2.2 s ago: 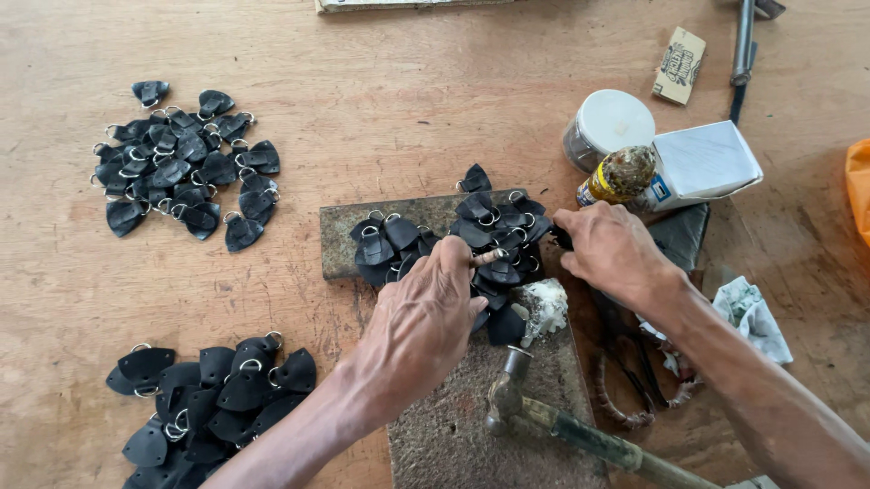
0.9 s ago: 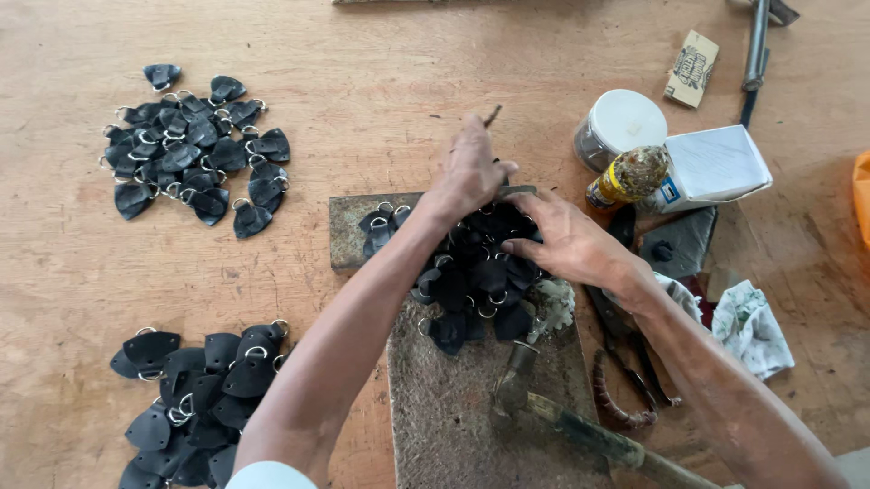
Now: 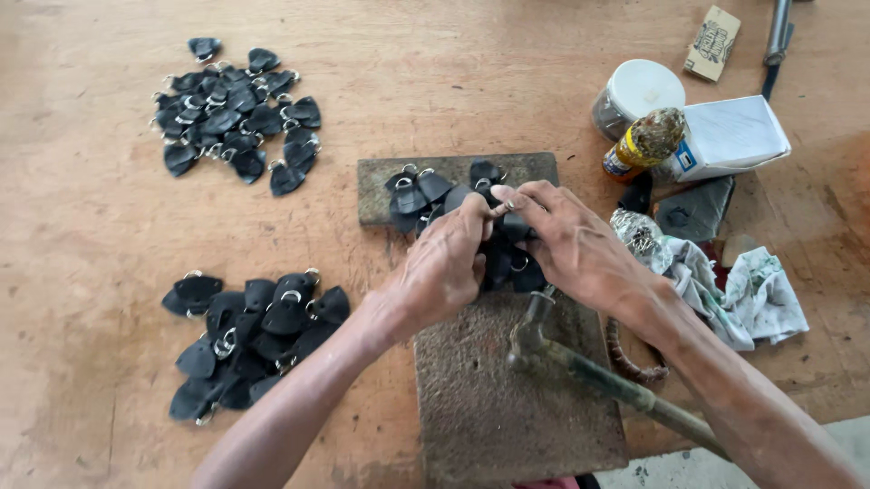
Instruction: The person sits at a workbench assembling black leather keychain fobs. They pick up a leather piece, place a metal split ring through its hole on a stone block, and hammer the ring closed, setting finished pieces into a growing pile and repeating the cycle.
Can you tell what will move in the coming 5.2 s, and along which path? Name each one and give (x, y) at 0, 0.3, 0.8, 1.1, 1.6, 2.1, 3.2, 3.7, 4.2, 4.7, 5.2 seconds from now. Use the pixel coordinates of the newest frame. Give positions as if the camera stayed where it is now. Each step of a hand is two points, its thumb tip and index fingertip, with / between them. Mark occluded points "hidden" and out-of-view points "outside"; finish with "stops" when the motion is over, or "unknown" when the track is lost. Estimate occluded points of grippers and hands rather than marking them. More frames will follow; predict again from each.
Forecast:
ball-peen hammer: (598, 376) (598, 376) (598, 376) (598, 376) (598, 376) (598, 376) (597, 371) (601, 346) (666, 396) (611, 419) (560, 389)
slim metal punch: (495, 212) (468, 249) (431, 294) (432, 334) (407, 344) (426, 366) (455, 357) (469, 368) (488, 365) (486, 376) (418, 346)
black leather fob with ring: hidden (488, 276) (480, 327) (470, 362) (467, 365) (482, 374) (482, 379) (485, 381) (494, 375) (482, 372) (474, 385)
left hand: (478, 254)/(479, 225) (466, 290)/(452, 268) (456, 331)/(438, 318) (443, 369)/(437, 347) (436, 367)/(425, 355) (451, 384)/(439, 369) (468, 380)/(463, 368) (475, 382)/(469, 378) (468, 378)/(483, 369) (476, 386)/(489, 375) (442, 364)/(430, 356)
right hand: (532, 248)/(499, 196) (523, 277)/(509, 218) (533, 364)/(526, 341) (489, 388)/(501, 346) (481, 384)/(466, 337) (486, 399)/(467, 346) (570, 362)/(572, 318) (553, 311)/(561, 291) (650, 394)/(626, 354) (651, 436)/(622, 405) (541, 340)/(525, 306)

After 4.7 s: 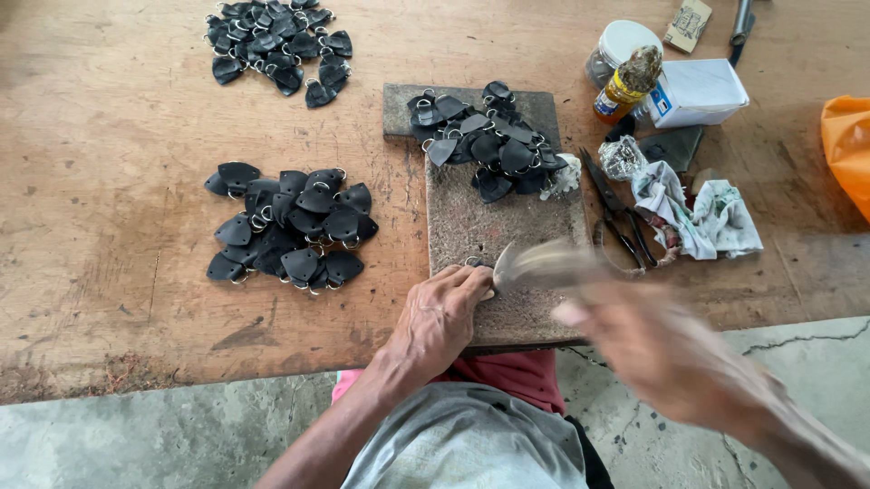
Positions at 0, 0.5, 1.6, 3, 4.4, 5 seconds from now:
ball-peen hammer: (598, 292) (553, 293) (610, 320) (776, 263) (573, 253) (573, 253)
slim metal punch: (488, 285) (430, 254) (493, 276) (506, 280) (412, 269) (460, 240)
black leather fob with ring: (485, 278) (478, 290) (489, 291) hidden (468, 278) (483, 277)
left hand: (479, 295)/(491, 283) (450, 270)/(440, 264) (492, 289)/(493, 280) (499, 291)/(502, 282) (436, 283)/(440, 280) (475, 263)/(468, 257)
right hand: (631, 317)/(607, 297) (537, 259)/(523, 235) (591, 308)/(575, 301) (721, 312)/(689, 311) (478, 294)/(483, 264) (487, 332)/(477, 304)

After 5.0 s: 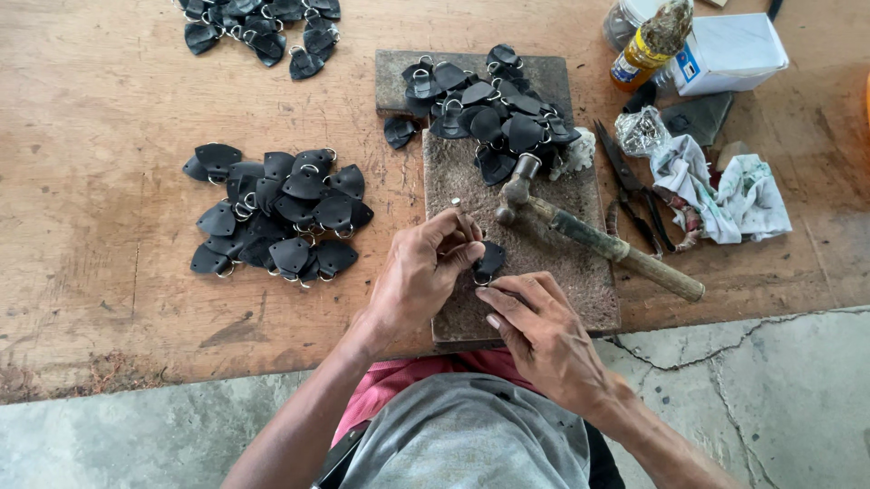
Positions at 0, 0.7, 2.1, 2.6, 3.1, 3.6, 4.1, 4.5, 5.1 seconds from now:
ball-peen hammer: (586, 235) (586, 235) (593, 219) (718, 200) outside (655, 226) (651, 243) (845, 263) (614, 243)
slim metal punch: (464, 221) (469, 228) (492, 251) (500, 246) (501, 248) (456, 247) (435, 229) (488, 258) (425, 233)
black leather fob with ring: (488, 261) (491, 270) (492, 270) (493, 271) (491, 271) (487, 268) (475, 257) (488, 268) (463, 252)
left hand: (480, 246)/(472, 240) (483, 257)/(475, 250) (489, 267)/(488, 260) (493, 261)/(492, 256) (491, 264)/(493, 257) (459, 242)/(465, 242) (456, 249)/(462, 248) (475, 273)/(484, 258) (423, 234)/(437, 233)
right hand: (492, 319)/(481, 289) (497, 318)/(486, 293) (573, 228)/(576, 229) (671, 253)/(647, 247) (858, 318)/(828, 283) (626, 251)/(630, 219) (631, 258)/(619, 234) (729, 308)/(707, 299) (576, 250)/(562, 200)

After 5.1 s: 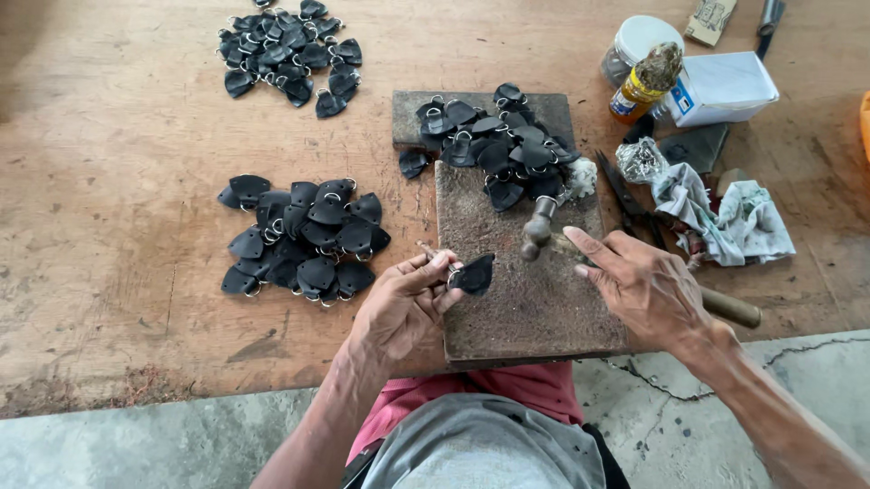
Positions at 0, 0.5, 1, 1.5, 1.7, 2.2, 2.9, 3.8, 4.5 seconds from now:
ball-peen hammer: (618, 266) (611, 269) (611, 269) (611, 269) (611, 269) (611, 269) (611, 269) (617, 269) (714, 299)
slim metal punch: (438, 258) (458, 244) (491, 282) (396, 253) (410, 259) (363, 258) (424, 265) (482, 270) (502, 285)
black leather fob with ring: (474, 276) (486, 285) (490, 299) (394, 269) hidden hidden hidden hidden hidden
black leather fob with ring: (413, 163) (413, 163) (413, 163) (413, 163) (409, 167) (450, 228) (502, 293) (503, 292) (510, 294)
left hand: (436, 258)/(450, 258) (481, 264)/(461, 266) (501, 313)/(487, 274) (408, 271)/(396, 250) (411, 273)/(403, 253) (395, 250)/(358, 234) (449, 287)/(444, 269) (490, 291)/(486, 278) (472, 299)/(496, 290)
right hand: (583, 274)/(568, 226) (528, 355)/(534, 347) (523, 333)/(535, 331) (445, 223)/(439, 202) (432, 190)/(418, 187) (467, 246)/(461, 237) (504, 328)/(476, 268) (576, 269)/(585, 243) (711, 331)/(685, 305)

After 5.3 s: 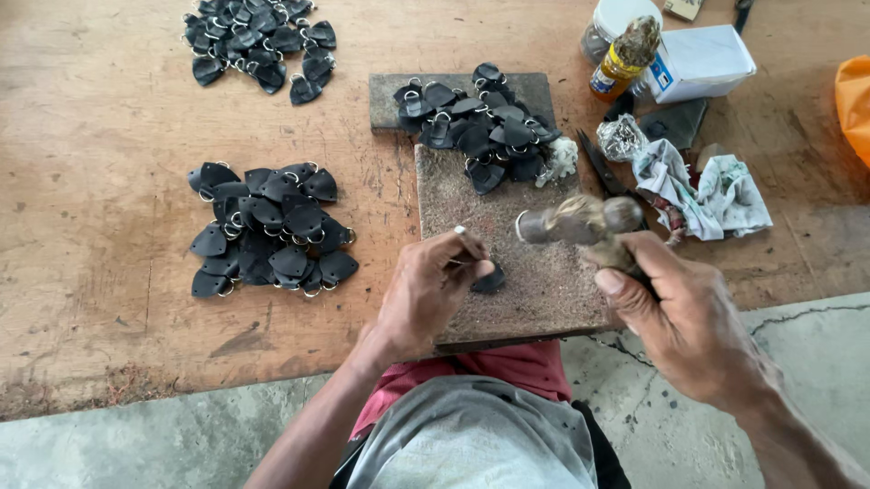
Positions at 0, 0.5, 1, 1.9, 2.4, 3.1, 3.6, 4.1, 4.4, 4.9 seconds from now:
ball-peen hammer: (625, 265) (679, 260) (828, 348) (588, 228) (588, 228) (588, 228) (588, 228) (588, 228) (588, 232) (820, 253)
slim metal punch: (470, 243) (498, 251) (513, 265) (613, 405) (452, 311) (474, 240) (475, 237) (485, 251) (493, 255) (502, 257)
left hand: (484, 262)/(479, 257) (506, 266)/(498, 262) (501, 275)/(508, 267) (584, 419)/(587, 407) (466, 337)/(469, 330) (488, 263)/(476, 253) (486, 261)/(473, 252) (486, 267)/(484, 260) (486, 269)/(485, 264) (492, 271)/(491, 268)
right hand: (604, 280)/(592, 267) (663, 278)/(645, 264) outside (511, 269)/(476, 266) (517, 279)/(516, 265) (495, 327)/(487, 300) (495, 325)/(487, 299) (514, 309)/(505, 290) (539, 240)/(556, 201) (848, 243)/(786, 240)

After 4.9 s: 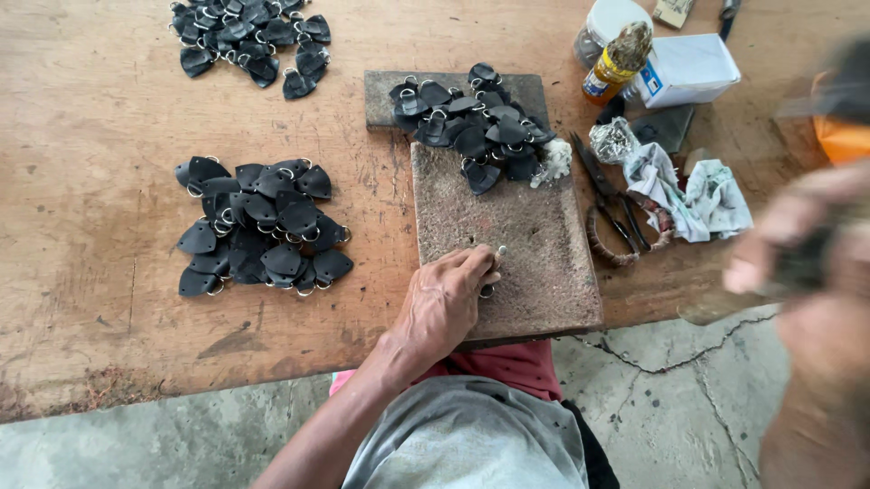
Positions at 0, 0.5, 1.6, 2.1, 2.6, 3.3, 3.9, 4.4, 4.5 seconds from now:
ball-peen hammer: (809, 251) (844, 205) (599, 270) stops
slim metal punch: (498, 257) (502, 255) (423, 235) (448, 229) (477, 271) (330, 218) (446, 252) (449, 242) (453, 247)
black leather fob with ring: (488, 283) (490, 282) (460, 260) (469, 270) (473, 277) (328, 225) stops
left hand: (488, 271)/(487, 268) (484, 275)/(497, 259) (441, 249)/(443, 247) (465, 246)/(446, 248) (484, 300)/(468, 264) (358, 245)/(323, 216) (462, 271)/(458, 261) (465, 261)/(455, 252) (466, 264)/(458, 256)
right hand: (835, 242)/(776, 239) (760, 246)/(729, 237) (552, 277)/(549, 234) (481, 327)/(467, 294) (496, 253)/(493, 226) (487, 271)/(468, 240) (486, 287)/(475, 248) (572, 279)/(575, 240) (569, 283)/(575, 242)

